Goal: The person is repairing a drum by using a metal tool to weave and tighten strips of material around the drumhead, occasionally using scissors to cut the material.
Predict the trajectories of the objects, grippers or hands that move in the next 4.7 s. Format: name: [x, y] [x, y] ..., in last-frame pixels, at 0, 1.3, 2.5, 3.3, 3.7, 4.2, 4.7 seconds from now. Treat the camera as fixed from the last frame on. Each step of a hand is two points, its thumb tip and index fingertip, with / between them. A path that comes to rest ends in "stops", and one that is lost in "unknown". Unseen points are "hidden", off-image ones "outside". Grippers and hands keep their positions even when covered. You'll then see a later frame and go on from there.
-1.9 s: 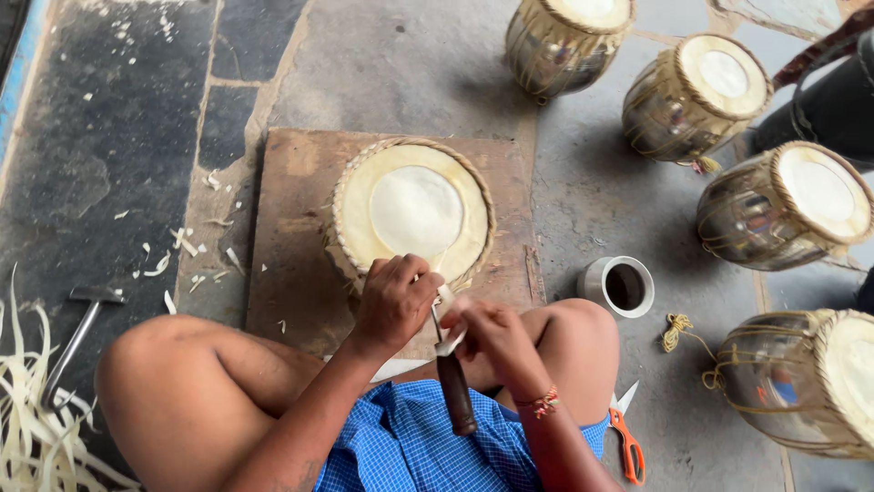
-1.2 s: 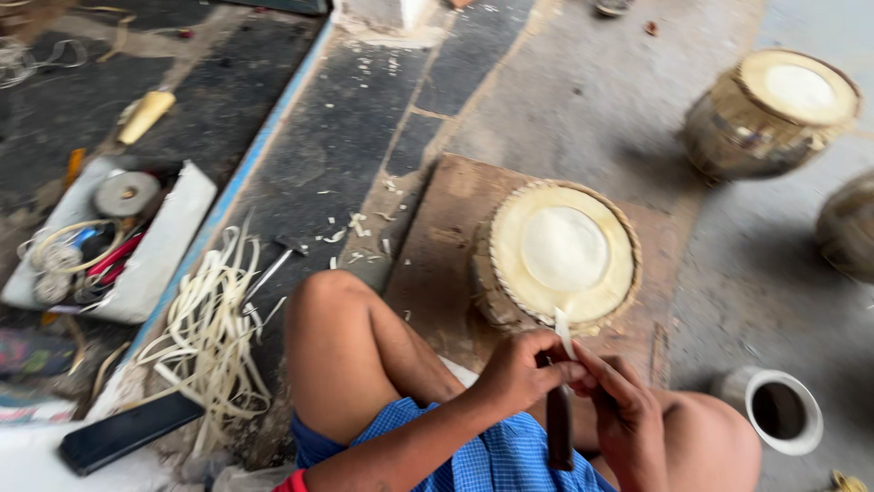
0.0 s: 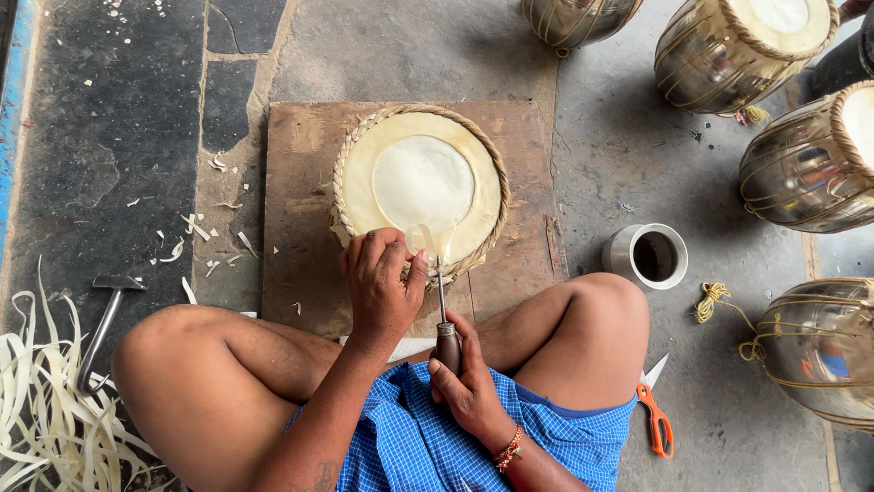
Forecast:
wooden-handled metal awl: [447, 335] [444, 334] [443, 332] [443, 401] [453, 392] stops
cream hide lacing strip: [425, 243] [419, 238] [424, 239] [433, 251] [436, 257] [470, 302] [453, 308]
left hand: [425, 254]/[410, 254] [423, 250]/[409, 254] [431, 254]/[415, 261] [435, 277]/[426, 265] [422, 285]/[427, 268] [423, 286]/[425, 257] [426, 289]/[421, 261]
right hand: [431, 365]/[447, 312] [426, 362]/[443, 309] [422, 360]/[442, 308] [457, 412]/[433, 397] [459, 305]/[466, 298] [530, 316]/[528, 340] [458, 300]/[470, 326]

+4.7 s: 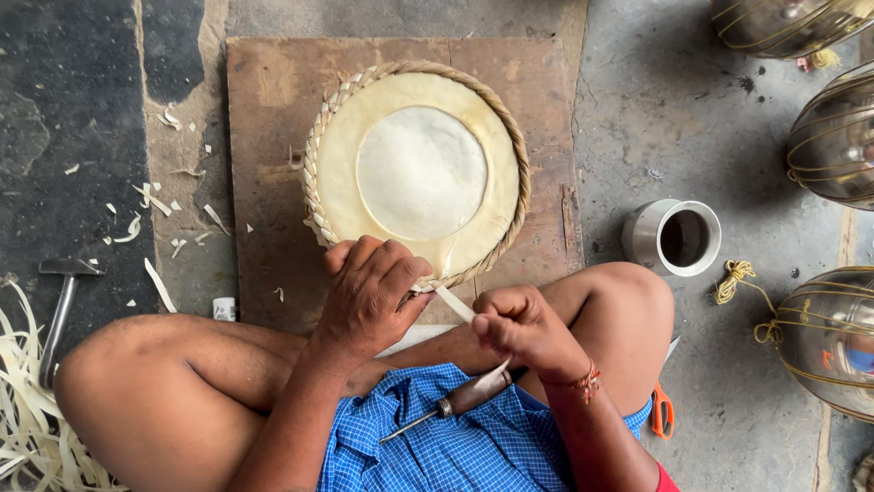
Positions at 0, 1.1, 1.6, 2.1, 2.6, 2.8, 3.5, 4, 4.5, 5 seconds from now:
metal drum with cream head and braided rim: [417, 175] [411, 175] [403, 168] [407, 163] [407, 154] [406, 161] [399, 161] [399, 168] [405, 172] [413, 177]
wooden-handled metal awl: [457, 402] [580, 399] [526, 231] [495, 200] [528, 245] [516, 240] [536, 302] [489, 346] [461, 350] [454, 350]
cream hide lacing strip: [462, 310] [480, 311] [480, 311] [480, 311] [480, 311] [480, 311] [480, 311] [451, 297] [453, 286] [442, 304]
left hand: [432, 297]/[428, 269] [440, 295]/[429, 279] [446, 283]/[427, 271] [447, 281]/[431, 267] [445, 275]/[432, 267] [448, 276]/[431, 264] [446, 275]/[431, 261] [443, 276]/[425, 266] [441, 281]/[427, 271] [462, 254]/[462, 250]
right hand: [469, 310]/[482, 337] [592, 421]/[587, 349] [594, 217]/[640, 157] [494, 197]/[552, 157] [553, 275]/[525, 243] [523, 271]/[494, 240] [558, 334]/[531, 279] [495, 359]/[502, 310] [467, 359]/[459, 318] [454, 345]/[447, 319]

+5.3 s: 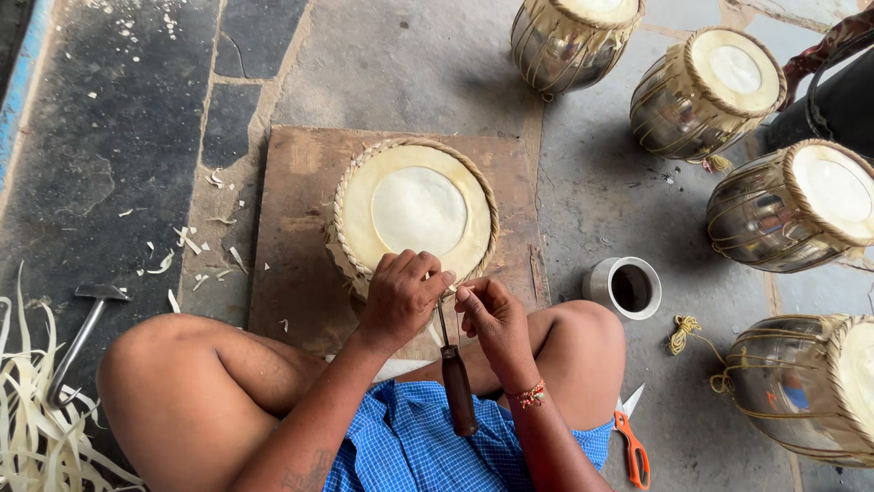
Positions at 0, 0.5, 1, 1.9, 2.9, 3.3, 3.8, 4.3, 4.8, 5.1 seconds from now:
wooden-handled metal awl: [453, 374] [453, 374] [452, 354] [448, 350] [467, 370] [494, 381] [445, 430] [443, 410] stops
cream hide lacing strip: [445, 299] [449, 292] [469, 301] [452, 290] [446, 311] [446, 311] [446, 311] [437, 299] [428, 313] [429, 324]
left hand: [443, 283]/[452, 276] [456, 300]/[443, 290] [439, 300]/[438, 289] [433, 278]/[427, 276] [437, 306]/[442, 274] [439, 305]/[443, 271] [425, 301]/[430, 272] [412, 308]/[423, 279] [410, 306]/[416, 290] [410, 306]/[417, 297]
right hand: [472, 292]/[464, 288] [462, 295]/[456, 297] [433, 358]/[437, 333] [430, 350]/[429, 331] [455, 375]/[444, 372] [472, 392]/[459, 404] [430, 441]/[417, 428] [446, 322]/[448, 342] [451, 313]/[440, 331] [437, 324]/[437, 340]

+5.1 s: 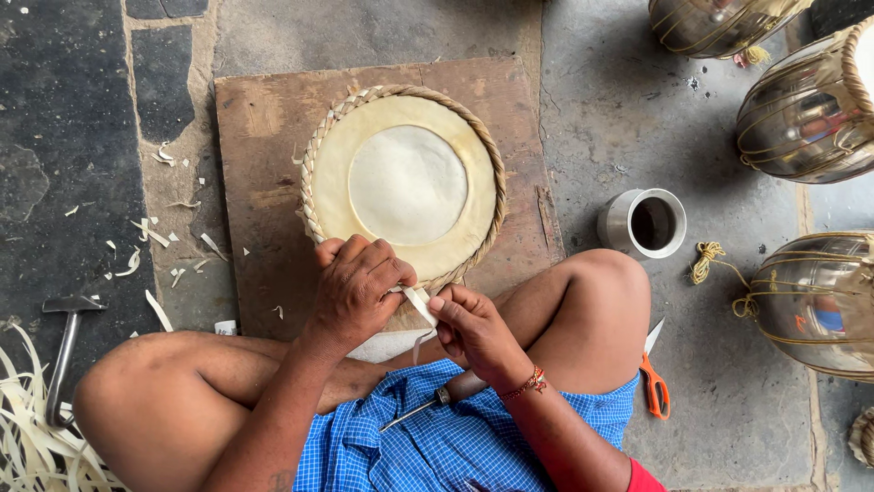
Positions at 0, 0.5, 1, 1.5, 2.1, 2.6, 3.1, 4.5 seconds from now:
metal drum with cream head and braided rim: [403, 187] [401, 183] [397, 216] [387, 205] [379, 209] [380, 208] [375, 203] [418, 243]
wooden-handled metal awl: [452, 391] [442, 395] [469, 333] [470, 244] [473, 230] [435, 236] [429, 247] [444, 347]
cream hide lacing strip: [425, 309] [428, 314] [384, 134] [401, 85] [379, 67] [404, 72] [349, 75] [464, 297]
left hand: [404, 286]/[408, 278] [396, 270]/[404, 268] [398, 166]/[369, 177] [373, 144]/[360, 152] [380, 155]/[367, 165] [373, 152]/[361, 165] [376, 160]/[368, 164] [453, 323]/[457, 309]
right hand: [436, 300]/[438, 317] [451, 391]/[452, 366] [476, 353]/[469, 327] [472, 269]/[474, 222] [479, 258]/[467, 208] [436, 258]/[440, 216] [418, 276]/[431, 217] [486, 324]/[471, 286]

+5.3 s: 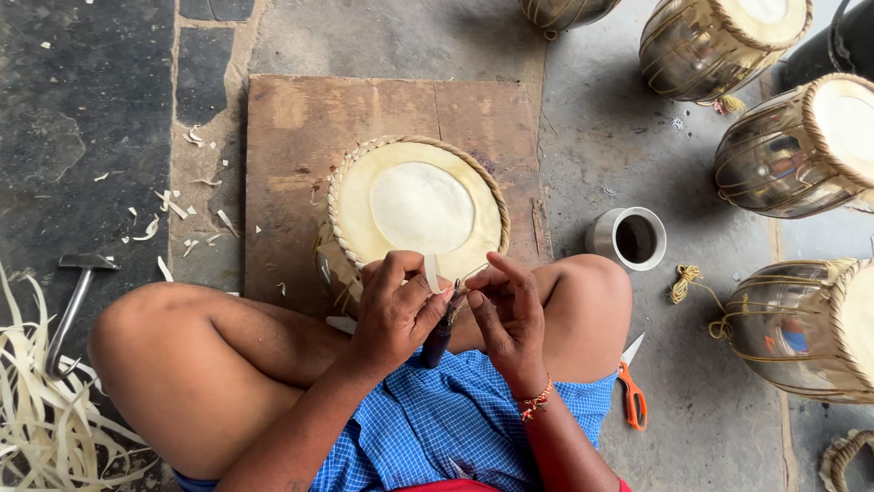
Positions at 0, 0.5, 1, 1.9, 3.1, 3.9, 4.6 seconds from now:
metal drum with cream head and braided rim: [415, 221] [424, 216] [420, 217] [392, 210] [398, 191] [394, 201] [388, 180]
wooden-handled metal awl: [438, 336] [438, 336] [438, 336] [429, 253] [462, 365] [484, 335] [474, 245]
cream hide lacing strip: [433, 273] [430, 271] [446, 275] [399, 135] [446, 242] [450, 253] [418, 200]
left hand: [451, 293]/[450, 277] [455, 291]/[446, 277] [462, 291]/[453, 283] [408, 172]/[403, 153] [426, 224]/[426, 205] [431, 182]/[426, 182] [439, 194]/[400, 163]
right hand: [472, 296]/[489, 254] [473, 303]/[500, 259] [466, 294]/[491, 253] [428, 265]/[415, 229] [456, 261]/[474, 264] [477, 357]/[480, 328] [471, 272]/[476, 225]

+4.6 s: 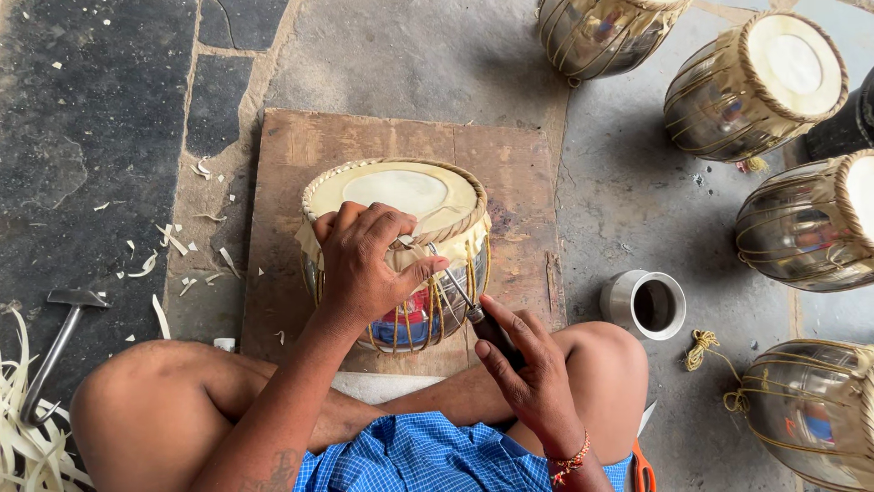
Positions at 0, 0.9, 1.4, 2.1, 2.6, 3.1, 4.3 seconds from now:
metal drum with cream head and braided rim: [397, 249] [402, 252] [407, 278] [413, 330] stops
wooden-handled metal awl: [485, 325] [462, 316] [456, 392] [464, 443] stops
cream hide lacing strip: [427, 271] [451, 301] [464, 382] [470, 459] [467, 471] [463, 449] [467, 446]
left hand: [449, 265]/[410, 231] [441, 250]/[409, 236] [445, 316]/[438, 311] [459, 429]/[470, 416] [468, 446]/[446, 434] [446, 426]/[441, 419] [457, 434]/[450, 397]
right hand: [479, 348]/[486, 298] [446, 335]/[452, 293] [443, 407]/[454, 342] [479, 424]/[473, 423] [469, 438]/[468, 425] [471, 420]/[479, 416] [471, 412]/[480, 404]

